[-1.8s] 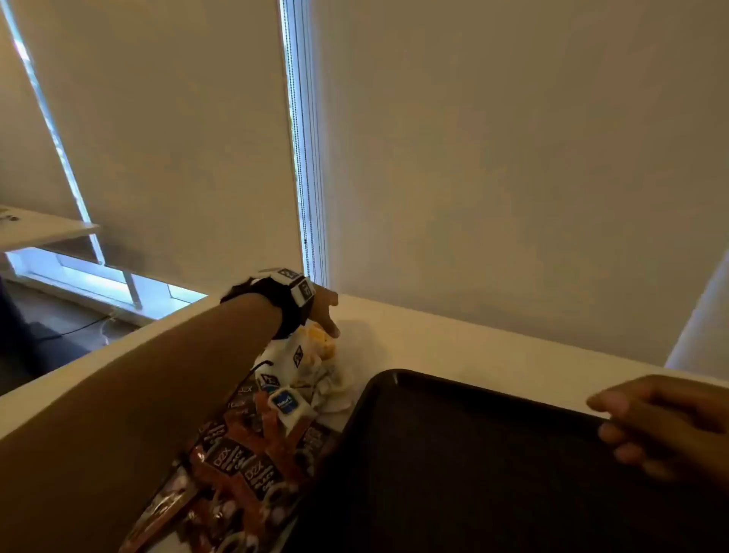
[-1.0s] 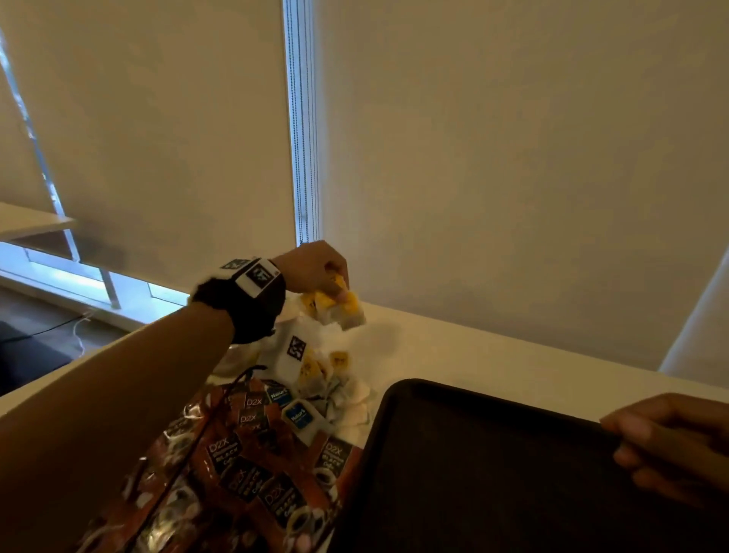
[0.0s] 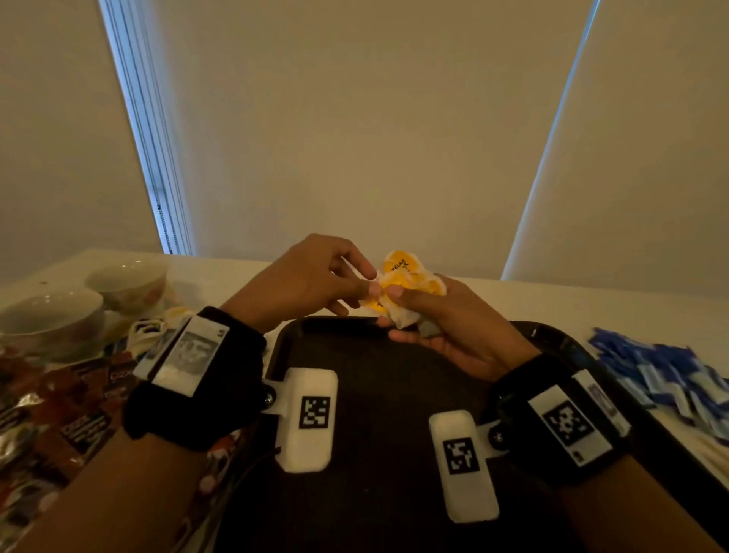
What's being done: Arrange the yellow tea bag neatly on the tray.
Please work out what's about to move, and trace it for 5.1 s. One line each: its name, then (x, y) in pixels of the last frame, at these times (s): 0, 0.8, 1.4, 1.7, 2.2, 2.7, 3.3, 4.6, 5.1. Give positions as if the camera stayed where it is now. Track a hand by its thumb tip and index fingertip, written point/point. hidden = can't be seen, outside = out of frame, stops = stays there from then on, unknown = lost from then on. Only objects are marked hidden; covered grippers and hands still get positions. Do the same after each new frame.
bunch of yellow tea bags: (406, 290) (416, 297) (407, 312) (407, 311) (404, 311) (416, 312) (411, 315) (411, 326) (408, 326)
yellow tea bag: hidden (362, 282) (310, 330) (305, 323) (312, 325) stops
yellow tea bag: hidden hidden hidden hidden hidden (348, 314) (298, 330) stops
yellow tea bag: hidden hidden hidden hidden hidden hidden hidden (326, 301) (297, 342)
left hand: (381, 284)/(376, 275) (355, 269)/(353, 266) (314, 317)/(312, 314) (300, 314)/(300, 310) (390, 300)/(384, 289) (344, 291)/(344, 290) (298, 314)/(294, 310) (324, 297)/(317, 298) (298, 334)/(296, 322)
right hand: (389, 285)/(379, 280) (399, 286)/(391, 280) (387, 304)/(383, 300) (388, 303)/(384, 300) (383, 306)/(379, 299) (401, 292)/(390, 300) (397, 295)/(387, 302) (400, 305)/(393, 303) (397, 306)/(388, 304)

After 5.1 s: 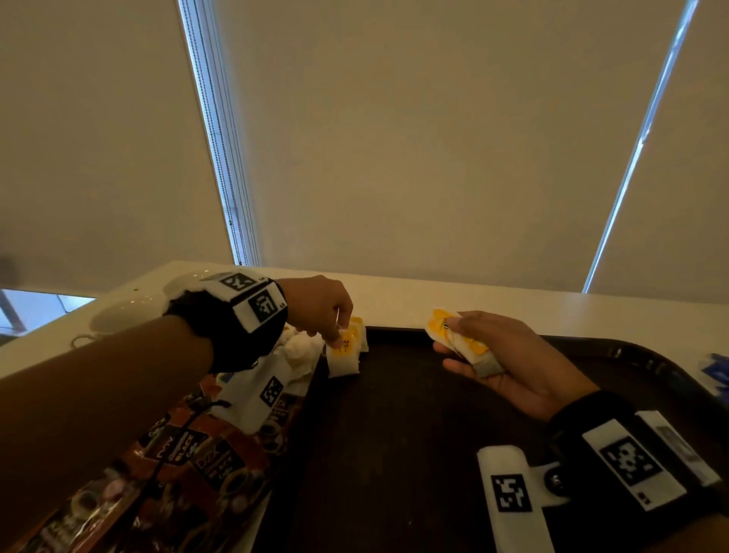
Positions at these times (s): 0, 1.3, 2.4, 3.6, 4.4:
bunch of yellow tea bags: (461, 341) (473, 344) (451, 347) (402, 326) hidden
yellow tea bag: hidden (332, 382) (341, 371) (336, 366) hidden
yellow tea bag: hidden hidden hidden (373, 319) (340, 381)
left hand: (344, 344)/(342, 331) (338, 366)/(324, 364) (359, 364)/(357, 341) (367, 296)/(364, 305) (341, 362)/(336, 359)
right hand: (447, 318)/(438, 316) (458, 328)/(453, 321) (432, 337)/(427, 329) (391, 308)/(383, 310) (408, 303)/(406, 303)

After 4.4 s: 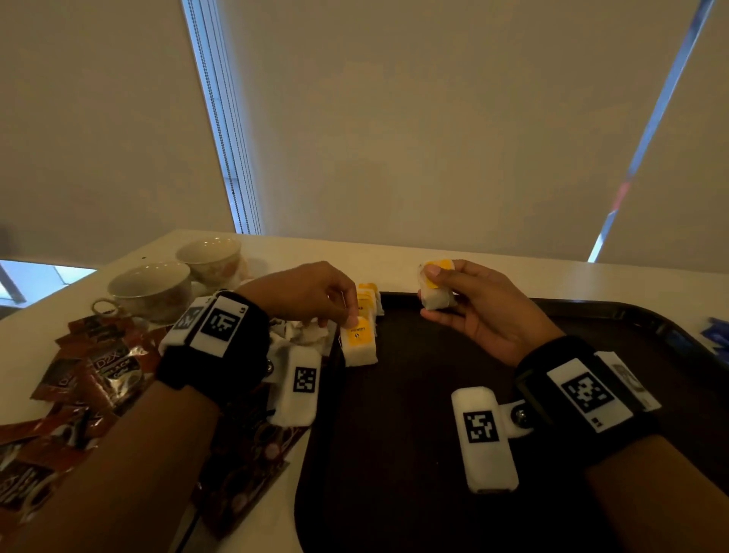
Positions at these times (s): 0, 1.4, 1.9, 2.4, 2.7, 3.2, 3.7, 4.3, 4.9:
yellow tea bag: (437, 284) (369, 345) (366, 353) (363, 345) stops
bunch of yellow tea bags: hidden hidden hidden (265, 301) (265, 301) hidden hidden (490, 278) (466, 255)
right hand: (428, 266)/(424, 268) (518, 240)/(502, 246) (522, 253)/(509, 255) unknown

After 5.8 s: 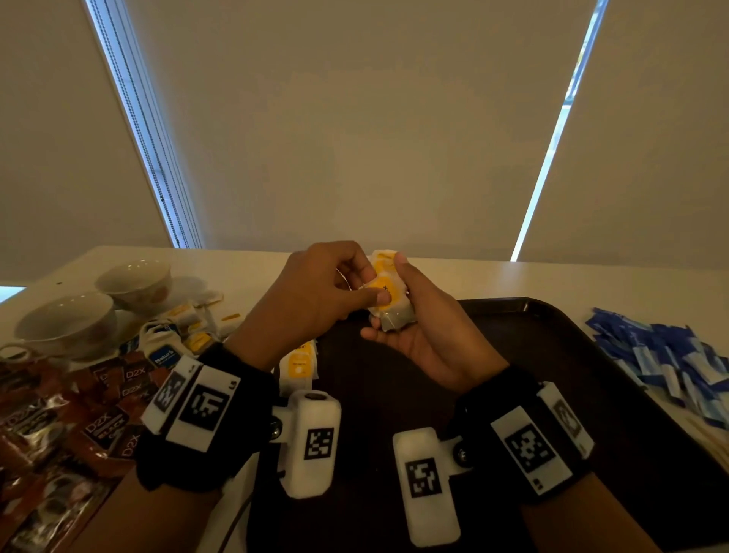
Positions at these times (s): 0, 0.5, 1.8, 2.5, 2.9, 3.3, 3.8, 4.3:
bunch of yellow tea bags: (388, 290) (398, 282) (420, 274) (404, 280) (374, 300) (374, 291) (392, 286) (373, 306)
yellow tea bag: hidden (380, 291) (297, 398) (283, 386) (281, 391) (281, 391) hidden hidden
yellow tea bag: hidden hidden hidden hidden hidden (372, 317) (274, 412) (276, 410)
left hand: (392, 290)/(376, 278) (377, 285)/(368, 273) (295, 396)/(292, 374) (268, 391)/(272, 366) (380, 298)/(361, 285) (371, 301)/(356, 295) (285, 399)/(272, 386) (288, 394)/(281, 380)
right hand: (394, 251)/(365, 275) (385, 260)/(367, 272) (412, 268)/(401, 267) (398, 270)/(384, 271) (374, 288)/(349, 294) (372, 291)/(354, 292) (394, 284)/(381, 282) (373, 301)/(363, 295)

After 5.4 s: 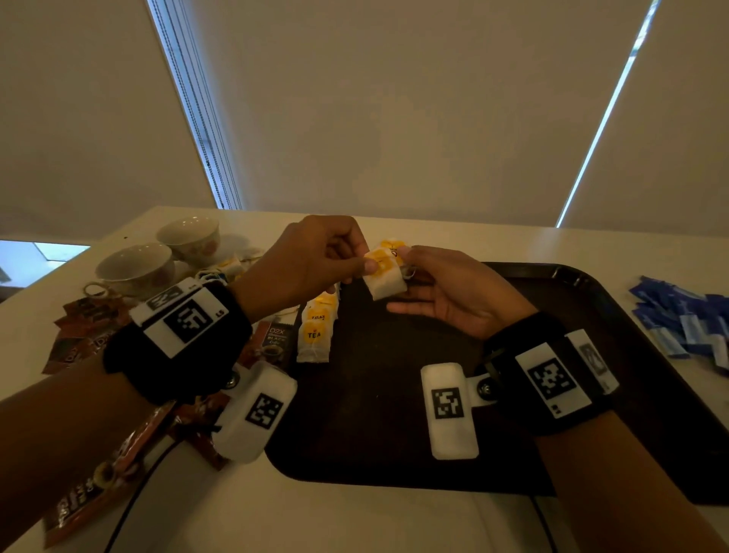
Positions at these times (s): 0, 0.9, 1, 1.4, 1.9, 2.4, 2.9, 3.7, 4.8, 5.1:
yellow tea bag: (384, 274) (312, 352) (313, 352) (314, 357) (311, 355) hidden hidden hidden hidden hidden
yellow tea bag: hidden (408, 255) (408, 255) (403, 262) (358, 292) (315, 364) (314, 370) stops
bunch of yellow tea bags: hidden hidden hidden hidden hidden hidden hidden hidden (312, 213) (403, 273)
left hand: (377, 261)/(367, 256) (317, 340)/(309, 330) (317, 340)/(313, 326) (318, 365)/(321, 362) (362, 273)/(357, 270) (322, 348)/(319, 344) (313, 373)/(321, 358) (244, 274)/(243, 241) (326, 234)/(334, 210) (409, 294)/(417, 260)
right hand: (397, 248)/(383, 254) (413, 243)/(403, 246) (413, 242)/(402, 246) (406, 250)/(398, 251) (361, 280)/(348, 285) (378, 267)/(365, 279) (392, 259)/(376, 269) (485, 216)/(459, 221) (407, 223)/(389, 243) (391, 228)/(368, 240)

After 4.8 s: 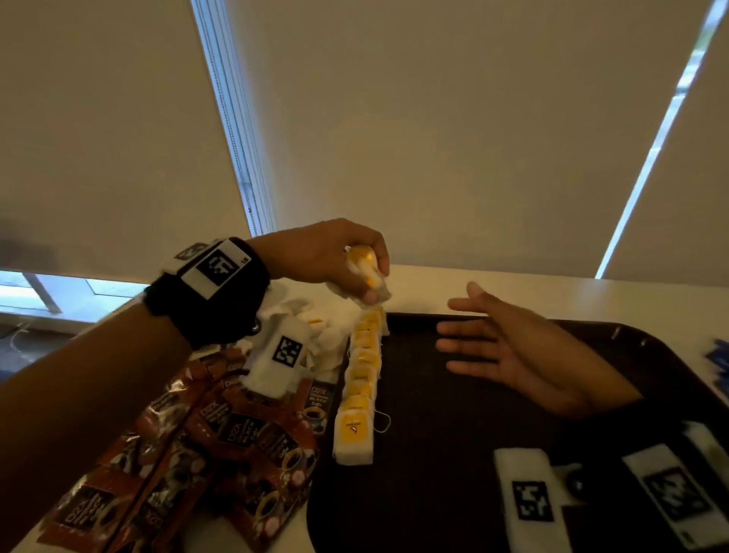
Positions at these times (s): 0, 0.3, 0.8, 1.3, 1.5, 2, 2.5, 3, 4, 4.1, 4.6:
bunch of yellow tea bags: (364, 274) (462, 340) (450, 339) (455, 338) (465, 334) (473, 325) (474, 326) (456, 339) (456, 323) (458, 326) (461, 326)
yellow tea bag: hidden hidden hidden (427, 341) (427, 340) (368, 480) (358, 463) (365, 469) (365, 469) (365, 469) hidden
yellow tea bag: hidden hidden hidden hidden hidden hidden hidden hidden (452, 366) (438, 379) (355, 492)
left hand: (378, 296)/(386, 271) (468, 362)/(474, 325) (441, 335)/(447, 298) (424, 320)/(420, 320) (423, 319)/(421, 315) (379, 456)/(376, 450) (368, 435)/(366, 415) (393, 426)/(385, 417) (441, 369)/(429, 358) (426, 372)/(410, 356) (368, 480)/(364, 461)
right hand: (466, 288)/(443, 305) (453, 297)/(423, 303) (440, 328)/(423, 324) (445, 317)/(426, 317) (451, 314)/(435, 313) (462, 309)/(451, 311) (461, 310)/(449, 312) (446, 317)/(432, 327) (452, 321)/(438, 322) (457, 319)/(441, 318) (459, 319)/(444, 316)

